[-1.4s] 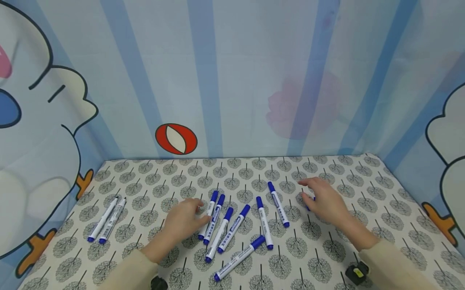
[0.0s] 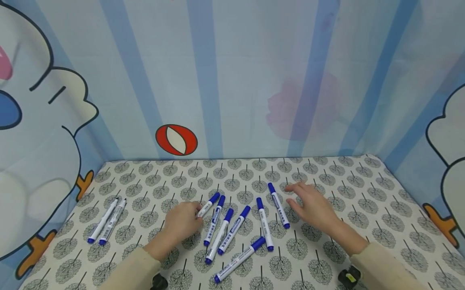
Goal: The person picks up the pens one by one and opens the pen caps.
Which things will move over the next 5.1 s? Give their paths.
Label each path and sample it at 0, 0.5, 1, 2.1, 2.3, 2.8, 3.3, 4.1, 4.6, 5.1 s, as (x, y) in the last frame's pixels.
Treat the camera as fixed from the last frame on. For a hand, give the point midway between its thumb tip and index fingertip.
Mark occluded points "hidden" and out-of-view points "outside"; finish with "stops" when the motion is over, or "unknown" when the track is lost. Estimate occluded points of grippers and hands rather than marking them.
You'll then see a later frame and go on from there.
white marker pen: (205, 209) (203, 206) (211, 203) (240, 208) (240, 208) (240, 207) (234, 206) (212, 203) (200, 205) (185, 206)
blue pen cap: (215, 197) (215, 196) (227, 194) (258, 206) (258, 205) (259, 205) (264, 202) (279, 200) (287, 200) (297, 198)
left hand: (203, 211) (200, 206) (206, 200) (233, 205) (233, 204) (232, 203) (226, 203) (207, 203) (197, 205) (183, 207)
right hand: (281, 191) (278, 193) (272, 194) (251, 202) (250, 202) (251, 201) (258, 199) (272, 196) (280, 197) (290, 196)

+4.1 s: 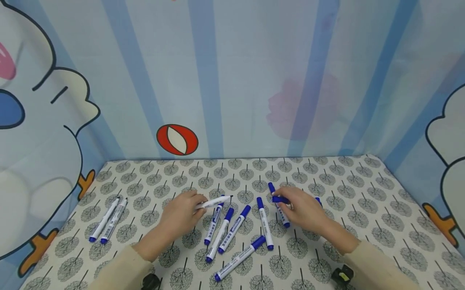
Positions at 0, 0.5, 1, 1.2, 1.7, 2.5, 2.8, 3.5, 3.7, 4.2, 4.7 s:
white marker pen: (212, 202) (201, 205) (186, 206) (179, 206) (159, 206) (140, 203) (137, 206) (128, 212) stops
blue pen cap: (279, 200) (287, 200) (297, 197) (300, 197) (310, 197) (315, 197) stops
left hand: (208, 203) (197, 205) (183, 206) (178, 207) (162, 209) (144, 208) (140, 210) (132, 219) stops
right hand: (272, 195) (280, 196) (290, 195) (293, 195) (302, 195) (307, 194) (310, 193) stops

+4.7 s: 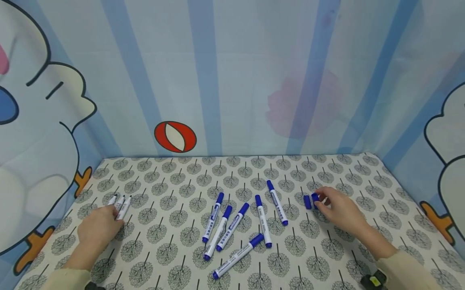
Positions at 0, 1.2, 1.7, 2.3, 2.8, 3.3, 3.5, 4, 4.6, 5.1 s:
white marker pen: (124, 209) (118, 219) stops
blue pen cap: (315, 197) (327, 193) (330, 193) (326, 197) (324, 198) stops
left hand: (127, 216) (135, 206) (152, 202) (175, 203) (189, 207) (195, 208) (197, 208) (204, 205) (212, 206) (214, 208)
right hand: (308, 195) (317, 190) (320, 190) (316, 194) (315, 196) (314, 195) (315, 193) (317, 186) (308, 182) (298, 186)

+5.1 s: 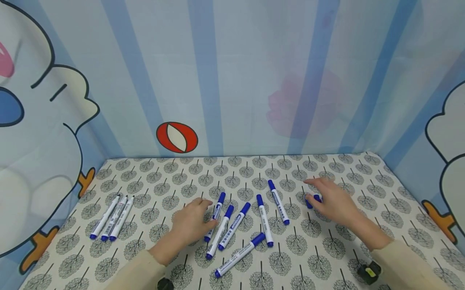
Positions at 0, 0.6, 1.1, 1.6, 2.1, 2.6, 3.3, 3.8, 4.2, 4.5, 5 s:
white marker pen: (215, 216) (215, 213) (215, 211) (212, 208) (214, 201) (219, 199) (235, 201) (242, 203) (244, 204) stops
blue pen cap: (222, 197) (222, 197) (223, 198) (224, 197) (227, 193) (235, 192) (251, 199) (261, 202) stops
left hand: (216, 207) (215, 214) (212, 214) (209, 210) (208, 202) (213, 197) (226, 198) (234, 200) (236, 200) (236, 202) (237, 204)
right hand: (299, 185) (293, 188) (289, 188) (289, 188) (284, 187) (278, 188) (262, 192) (254, 198) (254, 201) stops

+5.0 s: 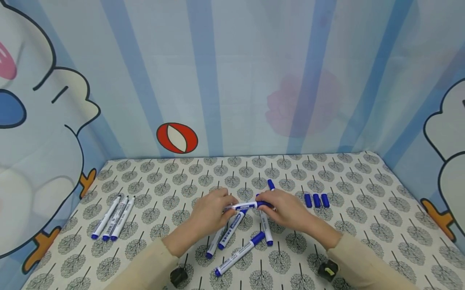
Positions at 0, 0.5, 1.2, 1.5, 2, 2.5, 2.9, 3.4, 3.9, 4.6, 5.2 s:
white marker pen: (246, 206) (227, 204) (191, 200) (179, 200) (159, 192) (145, 190) (141, 198) (142, 202) (141, 205) (138, 206) (137, 209)
blue pen cap: (263, 204) (275, 196) (309, 192) (311, 190) (317, 188) (323, 187) stops
right hand: (254, 201) (270, 196) (298, 189) (301, 186) (306, 185) (312, 186) (314, 186) stops

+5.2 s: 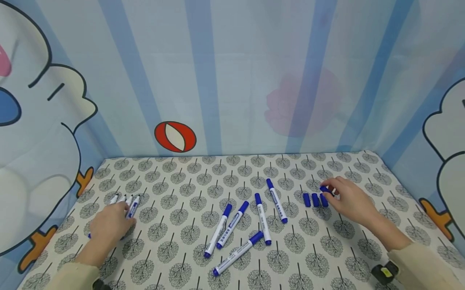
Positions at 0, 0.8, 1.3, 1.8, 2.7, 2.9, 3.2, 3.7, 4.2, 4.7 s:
blue pen cap: (325, 188) (332, 187) (335, 191) (332, 195) (332, 198) (332, 199) (332, 201) (332, 203) (332, 203) hidden
left hand: (138, 212) (157, 200) (173, 200) (188, 203) (205, 207) (208, 208) (211, 211) (219, 218) (220, 224) (216, 227)
right hand: (315, 187) (322, 185) (324, 188) (322, 192) (322, 193) (323, 193) (323, 191) (323, 182) (314, 180) (306, 183)

